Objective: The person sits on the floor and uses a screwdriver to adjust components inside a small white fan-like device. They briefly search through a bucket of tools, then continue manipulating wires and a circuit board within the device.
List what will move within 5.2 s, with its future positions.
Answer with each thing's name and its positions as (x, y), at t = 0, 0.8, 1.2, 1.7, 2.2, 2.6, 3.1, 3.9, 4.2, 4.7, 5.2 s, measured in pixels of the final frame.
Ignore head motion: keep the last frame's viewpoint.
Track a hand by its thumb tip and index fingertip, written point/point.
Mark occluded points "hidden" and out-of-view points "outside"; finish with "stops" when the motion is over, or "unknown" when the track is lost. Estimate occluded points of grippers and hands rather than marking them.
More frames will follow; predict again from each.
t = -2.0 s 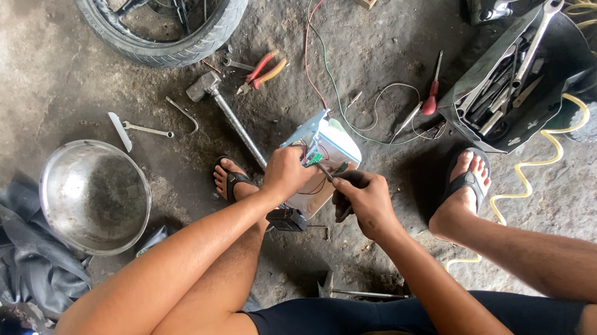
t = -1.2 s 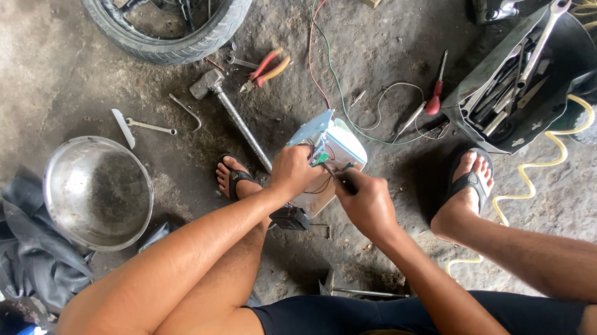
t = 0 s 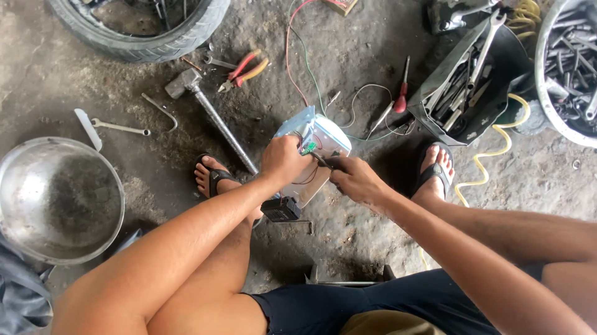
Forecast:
white and blue plastic device: (312, 156) (310, 152) (310, 151) (310, 150) (311, 148) (306, 145) (306, 145) (304, 148) stops
dark metal screwdriver: (329, 164) (326, 146) (321, 140) (322, 177) (312, 193) (329, 162) (326, 157) (326, 147) (340, 143) (335, 146) (334, 143)
black rectangular battery: (281, 208) (293, 207) (293, 207) (291, 206) (293, 203) (308, 176) (309, 169) (310, 162) stops
left hand: (307, 156)/(300, 159) (309, 154)/(299, 150) (307, 153)/(300, 152) (313, 150)/(301, 150) (310, 150)/(300, 147) (307, 149)/(297, 142) (311, 135)/(300, 141) (306, 135)/(299, 146) (303, 144)/(296, 148) (306, 145)/(298, 142) (308, 146)/(298, 145)
right hand: (327, 177)/(330, 182) (315, 147)/(320, 142) (314, 145)/(320, 145) (300, 184)/(315, 167) (293, 205)/(306, 193) (308, 170)/(318, 160) (308, 161)/(316, 150) (315, 154)/(324, 143) (334, 152)/(335, 154) (325, 151)/(323, 145) (325, 149)/(324, 143)

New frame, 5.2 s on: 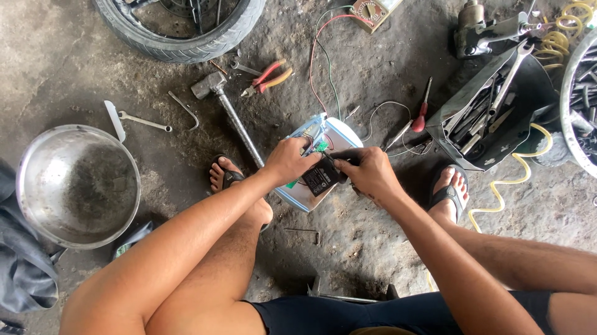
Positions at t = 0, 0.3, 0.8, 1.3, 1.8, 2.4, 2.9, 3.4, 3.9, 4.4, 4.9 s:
dark metal screwdriver: (347, 156) (347, 156) (347, 158) (343, 161) (340, 152) (338, 154) (343, 159) (347, 162) (357, 171) stops
right hand: (338, 161)/(337, 156) (338, 160)/(337, 156) (336, 161)/(336, 157) (344, 164)/(338, 166) (334, 156)/(344, 160) (338, 159)/(346, 162) (342, 162)/(351, 159) (334, 168)/(353, 157) (357, 167)/(377, 159) (339, 176)/(349, 171) (340, 173)/(351, 170)

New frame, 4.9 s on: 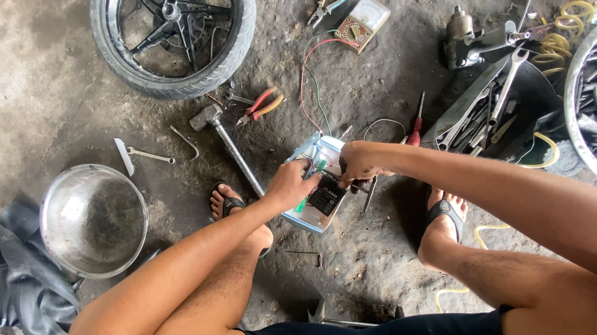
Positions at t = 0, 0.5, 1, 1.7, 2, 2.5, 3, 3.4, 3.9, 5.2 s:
dark metal screwdriver: (349, 182) (349, 183) (351, 185) (348, 178) (342, 164) (332, 159) (332, 155) (332, 158) (331, 153) (331, 153)
right hand: (336, 187)/(348, 182) (338, 187)/(346, 178) (337, 191)/(341, 178) (336, 179)/(341, 167) (327, 168)/(336, 166) (324, 162)/(331, 162) (325, 160)/(328, 159) (328, 163)/(329, 163) (324, 162)/(326, 159) (324, 163)/(331, 160)

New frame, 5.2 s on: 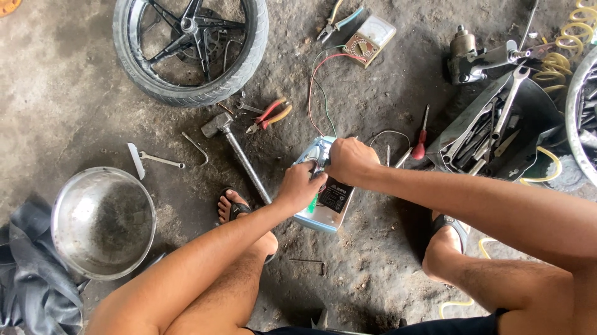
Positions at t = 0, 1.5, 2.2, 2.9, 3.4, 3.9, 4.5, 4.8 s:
white and blue plastic device: (325, 183) (326, 183) (318, 181) (316, 177) (317, 170) (321, 165) (333, 167) (336, 165)
dark metal screwdriver: (338, 160) (338, 157) (347, 135) (358, 127) (352, 144) (352, 151) (375, 149) (399, 141)
black rectangular battery: (335, 195) (336, 193) (329, 189) (323, 184) (324, 176) (326, 173) (337, 173) (339, 171)
left hand: (327, 175)/(319, 179) (330, 173)/(320, 178) (324, 173)/(314, 176) (318, 167)/(306, 176) (320, 166)/(305, 164) (325, 194)/(313, 180) (336, 194)/(324, 176) (339, 191)/(322, 183)
right hand: (331, 169)/(337, 167) (332, 167)/(338, 165) (340, 143)/(346, 139) (339, 131)/(347, 139) (335, 154)/(339, 145) (338, 154)/(346, 149) (349, 155)/(370, 158) (367, 131)/(383, 140)

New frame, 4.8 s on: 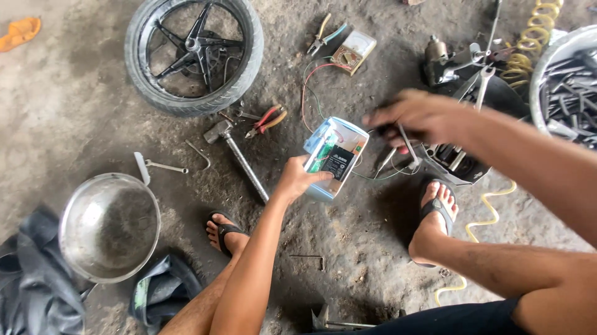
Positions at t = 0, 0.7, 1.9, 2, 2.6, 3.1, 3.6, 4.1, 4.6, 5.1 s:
white and blue plastic device: (334, 157) (340, 156) (342, 160) stops
dark metal screwdriver: (390, 128) (366, 186) (346, 188) (346, 187) (344, 191) (346, 191) (344, 191) (344, 192) (345, 190) (341, 194)
black rectangular battery: (338, 163) (340, 165) (343, 170) stops
right hand: (362, 121)/(376, 129) (356, 193)/(354, 186) (344, 191)/(340, 183) (344, 191)/(340, 183) (342, 185)/(341, 188) (339, 188)/(334, 189) (337, 191)/(340, 194) (339, 195)/(345, 197) (339, 189)/(339, 188) (335, 194)/(340, 198)

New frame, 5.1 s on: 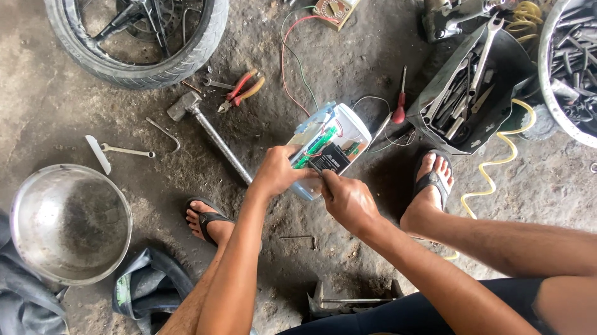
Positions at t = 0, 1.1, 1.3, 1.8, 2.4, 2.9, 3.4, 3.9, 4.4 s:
white and blue plastic device: (329, 149) (324, 142) (323, 142) (325, 142) (326, 141) (325, 136) (325, 135) (332, 141) (330, 138)
dark metal screwdriver: (326, 182) (326, 170) (325, 169) (330, 157) (333, 161) (330, 145) (332, 140) (332, 149) (340, 156)
black rectangular battery: (330, 159) (329, 151) (327, 150) (322, 149) (326, 146) (328, 138) (331, 135) (330, 141) (330, 147)
left hand: (323, 174)/(311, 163) (315, 169)/(307, 154) (317, 168)/(306, 154) (320, 169)/(310, 153) (321, 169)/(311, 153) (325, 161)/(310, 153) (329, 161)/(309, 157) (337, 167)/(324, 154) (328, 165)/(318, 147)
right hand: (320, 183)/(326, 186) (316, 209)/(340, 175) (320, 169)/(337, 177) (328, 169)/(336, 168) (323, 159)/(331, 158) (334, 162)/(337, 160) (334, 158)/(336, 164) (337, 158)/(340, 158) (343, 170)/(353, 157)

